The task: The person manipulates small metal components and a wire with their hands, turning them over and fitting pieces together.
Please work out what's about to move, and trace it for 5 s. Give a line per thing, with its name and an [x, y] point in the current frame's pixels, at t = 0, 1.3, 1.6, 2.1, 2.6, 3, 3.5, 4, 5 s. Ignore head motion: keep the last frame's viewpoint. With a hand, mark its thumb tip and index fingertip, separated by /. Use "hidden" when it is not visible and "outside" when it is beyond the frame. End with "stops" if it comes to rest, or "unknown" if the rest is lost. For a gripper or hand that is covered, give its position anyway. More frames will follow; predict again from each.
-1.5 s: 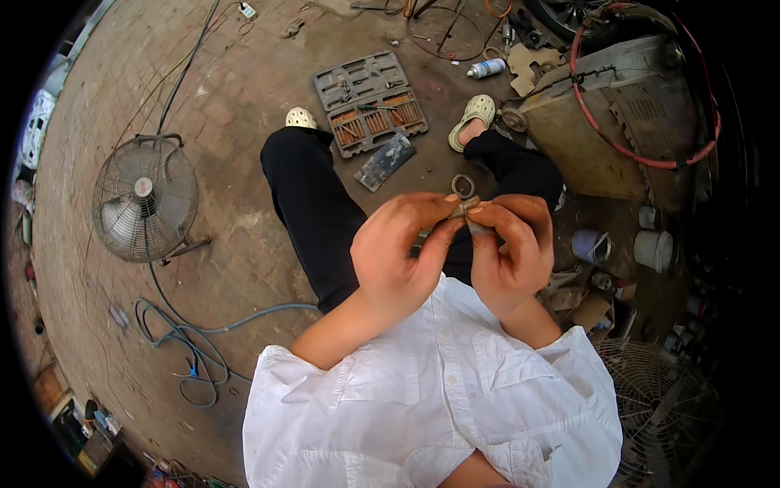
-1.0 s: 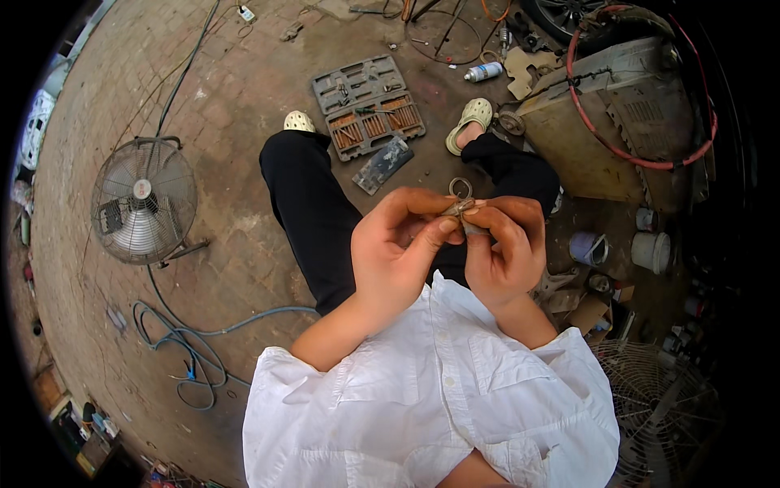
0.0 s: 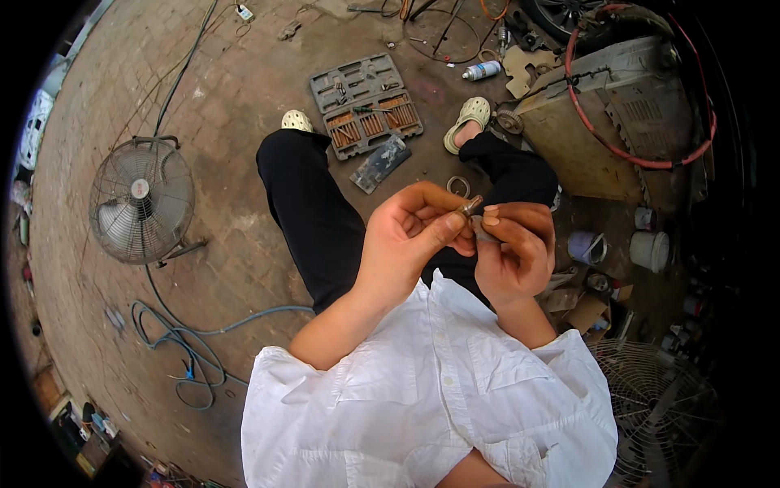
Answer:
small metal bit: [470, 206] [461, 188] [467, 193] [467, 201] [469, 214] [474, 223] [476, 218] [473, 219] [468, 210]
folded piece of brown sandpaper: [483, 227] [482, 201] [498, 199] [488, 215] [483, 232] [488, 240] [504, 235] [487, 238] [480, 228]
left hand: [459, 216]/[462, 206] [447, 196]/[457, 193] [450, 202]/[461, 200] [454, 212]/[460, 204] [459, 230]/[462, 212] [461, 235]/[465, 221] [465, 235]/[467, 220] [462, 235]/[460, 224] [454, 222]/[452, 215]
right hand: [474, 224]/[488, 220] [491, 192]/[483, 182] [496, 198]/[493, 191] [476, 210]/[490, 201] [474, 227]/[482, 216] [475, 232]/[485, 223] [488, 227]/[499, 221] [476, 232]/[485, 221] [472, 222]/[479, 210]

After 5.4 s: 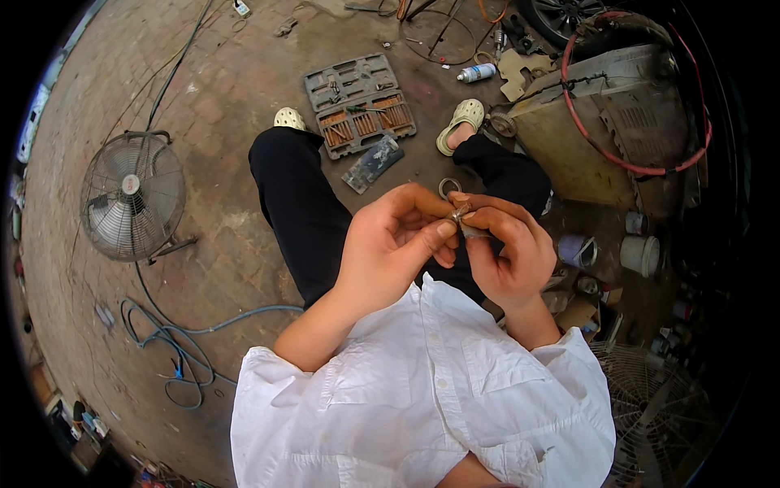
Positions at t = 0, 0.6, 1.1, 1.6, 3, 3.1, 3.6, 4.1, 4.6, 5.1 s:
small metal bit: [459, 213] [456, 204] [450, 203] [457, 212] [453, 223] [466, 241] [470, 229] [473, 224] [458, 204] [468, 215]
folded piece of brown sandpaper: [474, 231] [493, 215] [474, 209] [486, 210] [481, 196] [480, 193] [480, 197] [490, 203] [494, 218] [486, 226]
left hand: [447, 225]/[448, 218] [439, 212]/[448, 211] [434, 207]/[448, 212] [441, 220]/[450, 219] [444, 238]/[445, 219] [448, 247]/[450, 229] [453, 242]/[460, 222] [460, 239]/[464, 221] [446, 216]/[452, 203] [457, 231]/[457, 212]
right hand: [466, 222]/[472, 212] [481, 216]/[484, 206] [488, 203]/[478, 192] [498, 211]/[485, 196] [486, 205]/[503, 176] [486, 201]/[502, 175] [483, 213]/[492, 181] [487, 209]/[495, 188] [479, 221]/[493, 207] [474, 221]/[482, 211]

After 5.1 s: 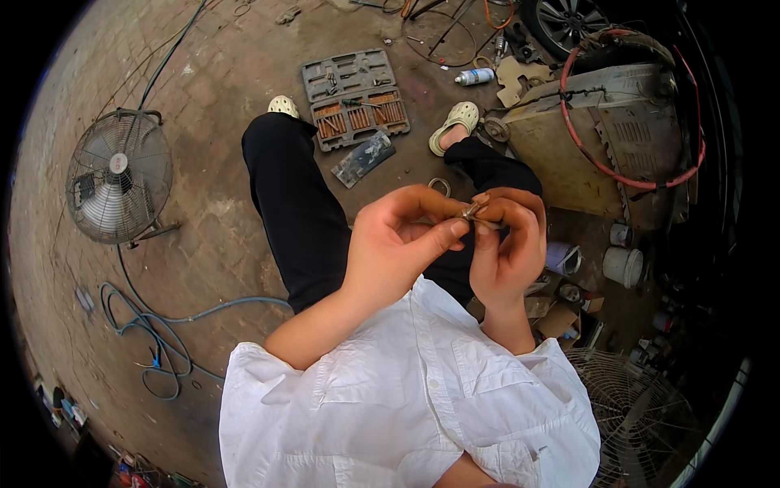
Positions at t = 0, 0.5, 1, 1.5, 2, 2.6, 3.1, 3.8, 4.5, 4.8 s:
small metal bit: [470, 211] [470, 215] [472, 213] [461, 197] [466, 207] [469, 209] [467, 205] [469, 205] [464, 203] [470, 205]
folded piece of brown sandpaper: [487, 223] [483, 232] [486, 230] [495, 223] [484, 230] [487, 226] [491, 218] [485, 221] [484, 217] [506, 212]
left hand: [459, 227]/[459, 207] [459, 230]/[460, 217] [461, 229]/[459, 212] [444, 207]/[451, 200] [462, 224]/[455, 205] [462, 223]/[455, 206] [460, 217]/[450, 201] stops
right hand: [475, 217]/[485, 208] [470, 219]/[483, 217] [472, 219]/[486, 213] [485, 216]/[499, 210] [470, 219]/[481, 213] [472, 216]/[482, 210] [478, 212]/[487, 206] [469, 210]/[479, 206] [473, 206]/[481, 199] [492, 212]/[499, 205]

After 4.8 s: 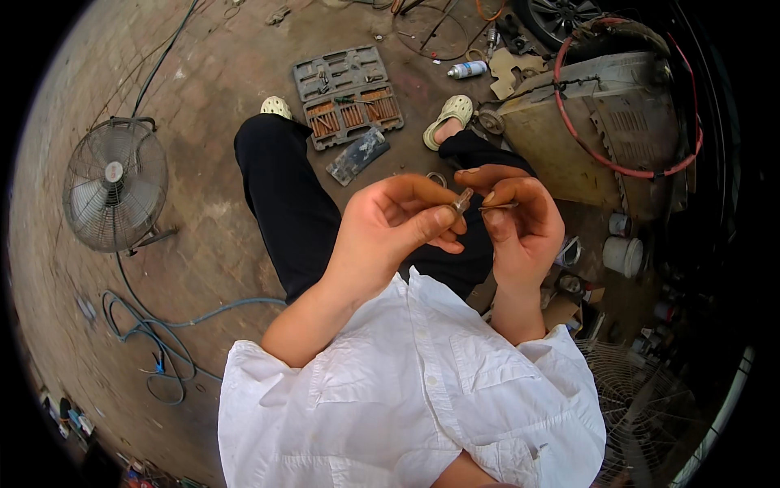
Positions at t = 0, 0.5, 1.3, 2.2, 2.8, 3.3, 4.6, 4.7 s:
folded piece of brown sandpaper: [498, 207] [491, 216] [474, 223] [474, 219] [482, 200] [474, 223] stops
left hand: [449, 212]/[452, 204] [459, 223]/[458, 210] [458, 222]/[449, 214] [457, 216]/[451, 208] [452, 216]/[451, 207] [453, 228]/[444, 220] stops
right hand: [484, 208]/[491, 200] [479, 213]/[484, 206] [467, 212]/[472, 205] [463, 207]/[475, 201] [467, 203]/[471, 192] [463, 220]/[472, 207] [468, 211]/[475, 199] [468, 210]/[476, 198]

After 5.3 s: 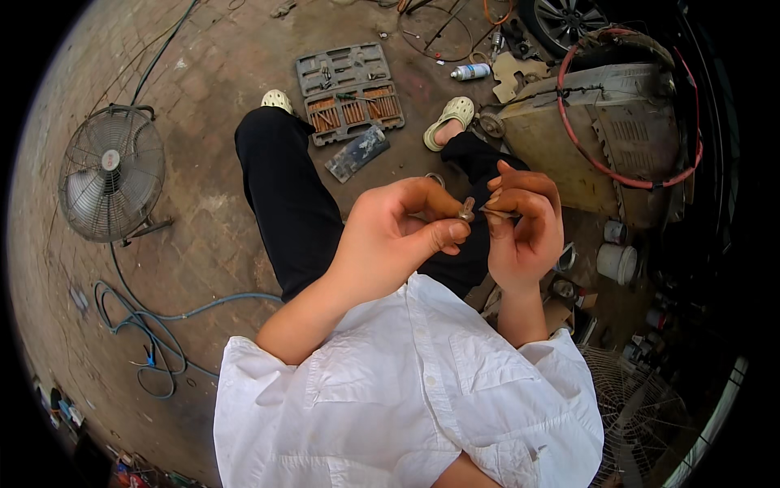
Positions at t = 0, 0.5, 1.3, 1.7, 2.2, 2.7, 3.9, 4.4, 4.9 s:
folded piece of brown sandpaper: [498, 213] [487, 222] [486, 229] [487, 223] [487, 222] [504, 214] [486, 225] [498, 220] [477, 229]
right hand: [481, 208]/[491, 199] [472, 215]/[483, 206] [468, 220]/[480, 212] [472, 216]/[482, 205] [471, 213]/[480, 204] [493, 219]/[493, 208] [477, 223]/[485, 211] [482, 223]/[494, 212] [470, 227]/[478, 210]

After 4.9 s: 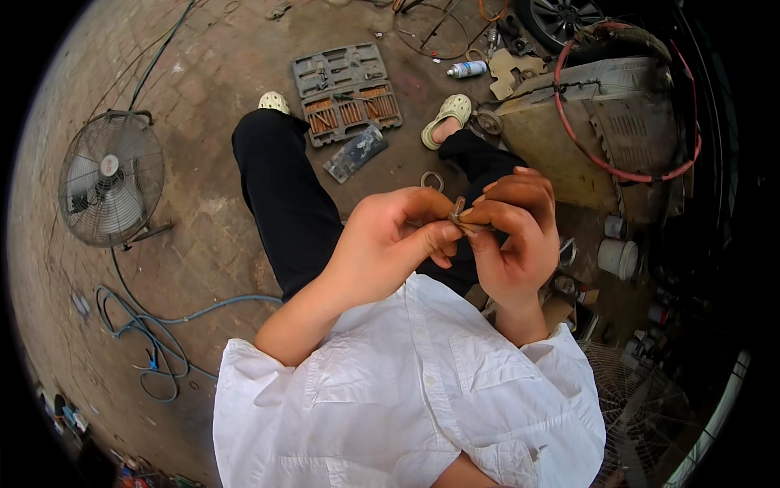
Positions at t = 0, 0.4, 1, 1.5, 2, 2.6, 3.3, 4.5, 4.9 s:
folded piece of brown sandpaper: [474, 227] [504, 211] [508, 215] [496, 212] [474, 217] [490, 212] [483, 208] [479, 223] [478, 228]
left hand: [458, 230]/[456, 226] [447, 227]/[462, 240] [451, 220]/[468, 232] [453, 241]/[447, 237] [450, 248]/[432, 240] [442, 229]/[443, 211] [439, 220]/[444, 201] [444, 210]/[459, 194] [443, 214]/[456, 199]
right hand: [467, 225]/[475, 208] [487, 215]/[499, 202] [493, 222]/[499, 205] [489, 224]/[490, 205] [467, 223]/[462, 209] [490, 216]/[491, 199] [492, 207]/[482, 196] [465, 224]/[480, 216] [466, 224]/[481, 218]

